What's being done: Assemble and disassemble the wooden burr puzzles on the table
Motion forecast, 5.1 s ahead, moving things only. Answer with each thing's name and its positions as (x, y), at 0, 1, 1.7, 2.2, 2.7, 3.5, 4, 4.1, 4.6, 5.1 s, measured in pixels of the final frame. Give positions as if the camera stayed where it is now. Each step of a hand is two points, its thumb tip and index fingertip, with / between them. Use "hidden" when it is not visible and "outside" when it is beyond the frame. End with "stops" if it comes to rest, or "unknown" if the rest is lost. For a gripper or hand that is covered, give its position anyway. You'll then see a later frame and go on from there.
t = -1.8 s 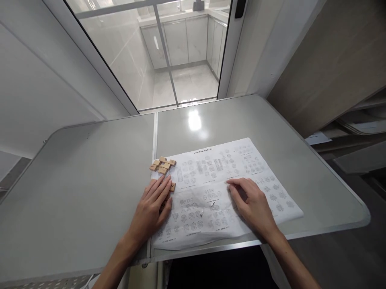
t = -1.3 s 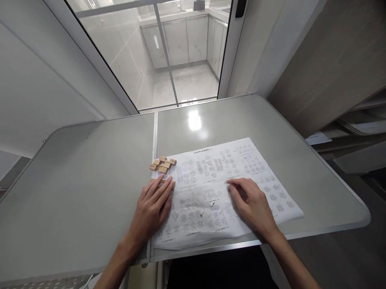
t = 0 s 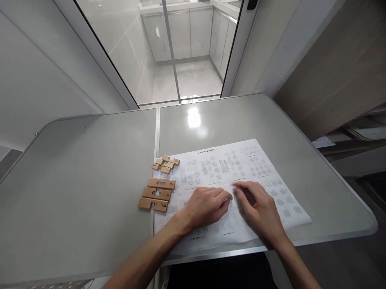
left hand: (226, 200)/(226, 203) (226, 200)/(226, 204) (225, 200)/(226, 203) (226, 200)/(226, 203) (225, 200)/(226, 203) (188, 163)/(186, 156) (179, 162)/(170, 153) (179, 162)/(170, 154) (178, 161)/(168, 153) (179, 161)/(167, 151)

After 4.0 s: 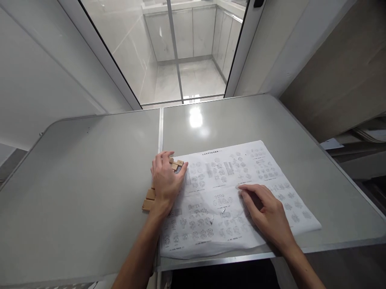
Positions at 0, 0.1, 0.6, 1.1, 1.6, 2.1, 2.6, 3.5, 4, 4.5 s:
small pale notched wooden bar: hidden hidden hidden hidden hidden hidden hidden hidden (213, 196) (214, 188)
small pale notched wooden bar: (174, 167) (174, 167) (174, 167) (174, 167) (176, 166) (177, 167) (178, 166) (222, 204) (218, 198) (218, 198)
small pale notched wooden bar: (178, 162) (178, 162) (177, 161) (176, 161) (179, 160) (179, 161) (180, 161) (230, 202) (228, 197) (226, 195)
left hand: (184, 163)/(175, 154) (183, 163)/(175, 155) (182, 162)/(173, 154) (183, 162)/(172, 152) (185, 164)/(175, 151) (184, 164)/(174, 151) (187, 165)/(176, 151) (236, 213)/(236, 185) (224, 219)/(218, 185) (223, 204)/(221, 174)
right hand: (243, 193)/(239, 191) (244, 194)/(239, 191) (243, 193)/(239, 191) (243, 193)/(238, 191) (244, 194)/(239, 191) (244, 194)/(239, 191) (244, 194)/(239, 191) (244, 194)/(239, 191) (243, 195)/(239, 192) (230, 206)/(228, 201)

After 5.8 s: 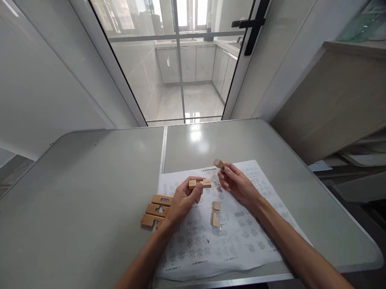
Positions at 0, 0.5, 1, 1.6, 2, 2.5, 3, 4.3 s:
small pale notched wooden bar: (200, 184) (201, 184) (199, 186) (206, 188) (208, 191) (210, 193) (212, 195) (212, 195)
small pale notched wooden bar: (221, 166) (216, 177) (211, 185) (211, 184) (206, 190) stops
left hand: (205, 183)/(204, 183) (203, 181)/(202, 185) (204, 181)/(205, 176) (201, 180)/(209, 179) (203, 181)/(210, 180) (207, 184)/(213, 180) (214, 194)/(215, 180) (220, 208)/(213, 182)
right hand: (225, 167)/(221, 167) (223, 173)/(217, 176) (220, 177)/(212, 178) (216, 179)/(210, 177) (212, 187)/(205, 182) (212, 189)/(207, 183) (212, 188)/(208, 185) (215, 186)/(216, 188)

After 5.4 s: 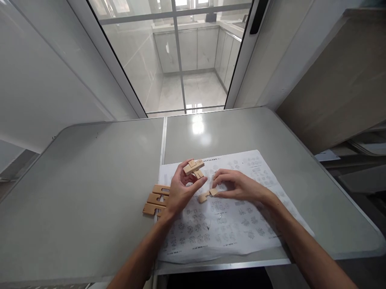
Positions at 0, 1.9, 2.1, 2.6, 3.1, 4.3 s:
small pale notched wooden bar: (196, 170) (207, 176) (206, 175) (201, 172) (200, 171) (210, 181)
small pale notched wooden bar: (208, 195) hidden (226, 182) (221, 175) (220, 169) (215, 176)
small pale notched wooden bar: (194, 166) (205, 171) (204, 170) (198, 168) (196, 167) (207, 177)
left hand: (206, 178)/(194, 162) (219, 187)/(205, 164) (218, 186)/(203, 164) (212, 181)/(198, 162) (211, 181)/(196, 161) (215, 192)/(211, 169)

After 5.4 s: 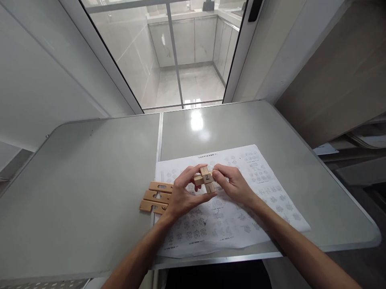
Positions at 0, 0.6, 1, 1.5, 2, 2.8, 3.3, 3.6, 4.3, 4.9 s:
small pale notched wooden bar: (208, 181) (221, 152) (248, 145) (254, 146) stops
small pale notched wooden bar: (205, 176) (223, 149) (252, 147) (258, 147) stops
small pale notched wooden bar: (203, 178) (218, 151) (244, 147) (251, 148) stops
flat brown wooden plank with oval slot, marked 2: (162, 187) (162, 187) (162, 187) (162, 187) (163, 189) (201, 175) (183, 163) (180, 161) (184, 163) (194, 165)
flat brown wooden plank with cross notch, marked 1: (157, 197) (157, 197) (157, 197) (157, 197) (159, 202) (204, 186) (199, 184) stops
flat brown wooden plank with side notch, marked 3: (153, 207) (153, 207) (153, 207) (153, 207) (158, 210) (203, 192) (196, 194) (194, 195) (201, 179) (205, 172)
left hand: (217, 194)/(209, 167) (207, 179)/(197, 158) (204, 178)/(202, 167) (201, 186)/(205, 182) (154, 193)/(156, 183) (204, 177)/(198, 173) (183, 162)/(184, 169) (178, 161)/(184, 163) (182, 164)/(187, 164) (192, 174)/(196, 163)
right hand: (212, 170)/(221, 184) (224, 152)/(223, 164) (244, 144)/(244, 147) (253, 142)/(251, 148) (231, 154)/(233, 158) (210, 168)/(212, 173) (200, 191)/(199, 188) (197, 198)/(194, 192) (201, 183)/(202, 183) (206, 173)/(204, 177)

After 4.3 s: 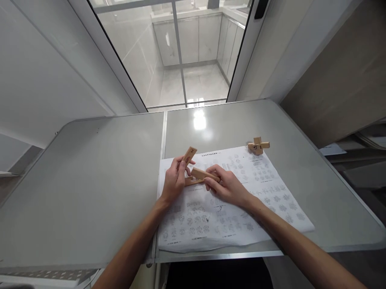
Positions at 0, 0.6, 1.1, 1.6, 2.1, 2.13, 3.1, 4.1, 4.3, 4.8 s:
flat brown wooden plank with oval slot, marked 2: (187, 159) (197, 162) (200, 162) (200, 162) (203, 167) (203, 167) (206, 165) (190, 189) (178, 176) (174, 171)
flat brown wooden plank with side notch, marked 3: (204, 175) (208, 168) (207, 168) (205, 168) (201, 168) (201, 167) (206, 169) (196, 187) (187, 179) (183, 176)
left hand: (185, 161)/(190, 160) (195, 170)/(199, 159) (197, 174)/(202, 157) (196, 174)/(200, 157) (202, 176)/(208, 161) (202, 176)/(207, 161) (198, 176)/(191, 156) (190, 173)/(189, 184) (179, 164)/(180, 175) (177, 161)/(177, 173)
right hand: (204, 179)/(205, 180) (209, 170)/(207, 173) (209, 169)/(207, 174) (209, 170)/(204, 175) (208, 170)/(204, 177) (207, 170)/(204, 177) (209, 167)/(207, 175) (201, 181)/(204, 196) (200, 183)/(200, 182) (200, 188)/(201, 183)

